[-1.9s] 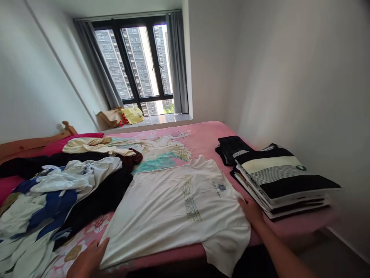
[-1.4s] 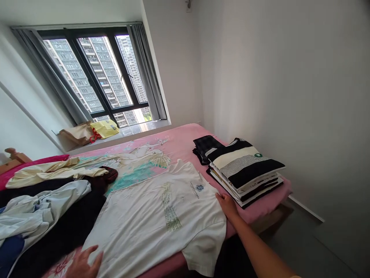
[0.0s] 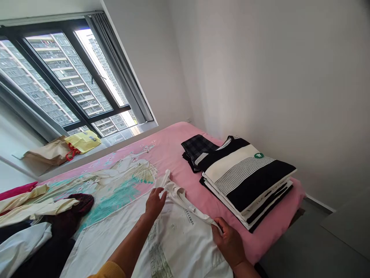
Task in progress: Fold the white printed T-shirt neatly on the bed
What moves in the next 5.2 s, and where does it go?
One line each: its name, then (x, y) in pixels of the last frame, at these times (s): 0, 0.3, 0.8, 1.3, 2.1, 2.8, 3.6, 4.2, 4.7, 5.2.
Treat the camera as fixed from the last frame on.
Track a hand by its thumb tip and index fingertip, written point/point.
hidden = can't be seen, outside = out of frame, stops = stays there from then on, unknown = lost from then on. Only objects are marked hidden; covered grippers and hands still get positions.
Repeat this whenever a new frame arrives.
white printed T-shirt: (151, 243) (163, 238) (167, 227) (162, 222) (170, 219) (174, 221) (144, 271) outside outside outside
left hand: (165, 193)/(165, 190) (180, 191)/(178, 185) (184, 178)/(187, 169) (176, 180)/(181, 178) (189, 174)/(192, 174) (195, 172)/(197, 174) outside outside outside outside
right hand: (214, 225)/(212, 225) (215, 224)/(212, 224) (216, 223)/(213, 223) (216, 220)/(214, 223) (218, 217)/(219, 228) (220, 217)/(220, 227) (219, 220)/(222, 227) (225, 249)/(232, 254) (228, 256)/(233, 259) (235, 264)/(236, 255)

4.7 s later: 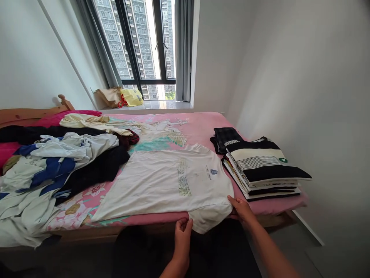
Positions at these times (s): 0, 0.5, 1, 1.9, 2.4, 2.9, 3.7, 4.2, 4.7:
left hand: (193, 218)/(188, 220) (195, 230)/(193, 238) (184, 188)/(185, 179) (111, 202)/(103, 202) (101, 202)/(101, 201) (164, 185)/(166, 174) (164, 187)/(165, 173) (165, 189)/(167, 176) unknown
right hand: (227, 196)/(228, 201) (231, 200)/(233, 199) (189, 184)/(187, 177) (191, 189)/(191, 181) (191, 187)/(189, 180) (179, 169)/(179, 164) (202, 144)/(203, 146) (176, 160)/(177, 156) (179, 159)/(180, 154)

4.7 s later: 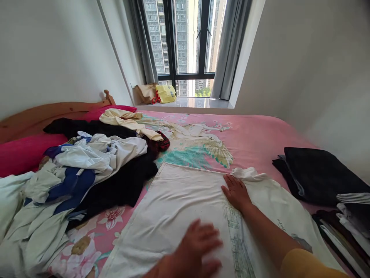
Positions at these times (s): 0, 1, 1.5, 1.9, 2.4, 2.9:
white printed T-shirt: (211, 220) (214, 227) (218, 238) (215, 241) (215, 242) (221, 251)
right hand: (224, 186)/(225, 176) (224, 185)/(226, 175) outside/(220, 273) (235, 245)/(232, 222) outside outside

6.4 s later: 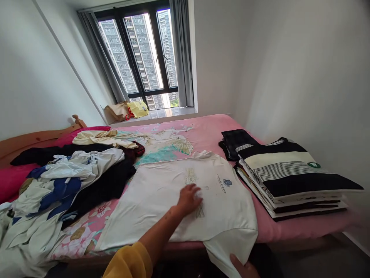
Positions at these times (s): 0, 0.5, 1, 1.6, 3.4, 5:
left hand: (200, 201)/(200, 190) (199, 190)/(195, 180) outside/(276, 257) (202, 253)/(202, 235) unknown

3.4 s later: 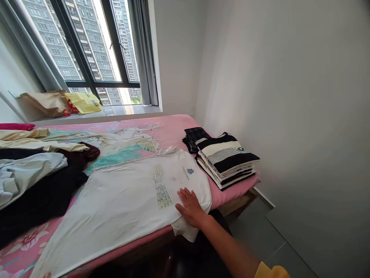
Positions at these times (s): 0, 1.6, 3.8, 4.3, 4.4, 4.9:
white printed T-shirt: (145, 199) (147, 199) (150, 187) (145, 184) stops
right hand: (180, 204)/(180, 192) (198, 219)/(197, 224) unknown

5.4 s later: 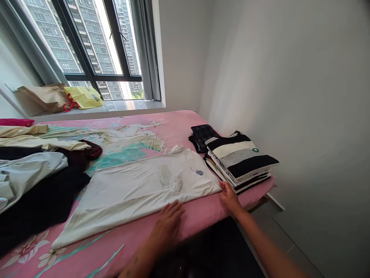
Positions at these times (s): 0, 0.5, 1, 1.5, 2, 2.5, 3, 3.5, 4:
left hand: (177, 220)/(185, 209) (214, 206)/(213, 191) (194, 203)/(189, 188) (120, 222)/(121, 210) (140, 222)/(148, 212) (97, 223)/(90, 213) (116, 219)/(113, 206) (116, 219)/(110, 207) (112, 216)/(109, 203)
right hand: (221, 193)/(219, 183) (219, 187)/(217, 184) (204, 199)/(203, 188) (195, 199)/(191, 195) (194, 200)/(191, 193) (193, 198)/(190, 191) (194, 199)/(191, 192) (194, 197)/(190, 191) (195, 194)/(190, 188)

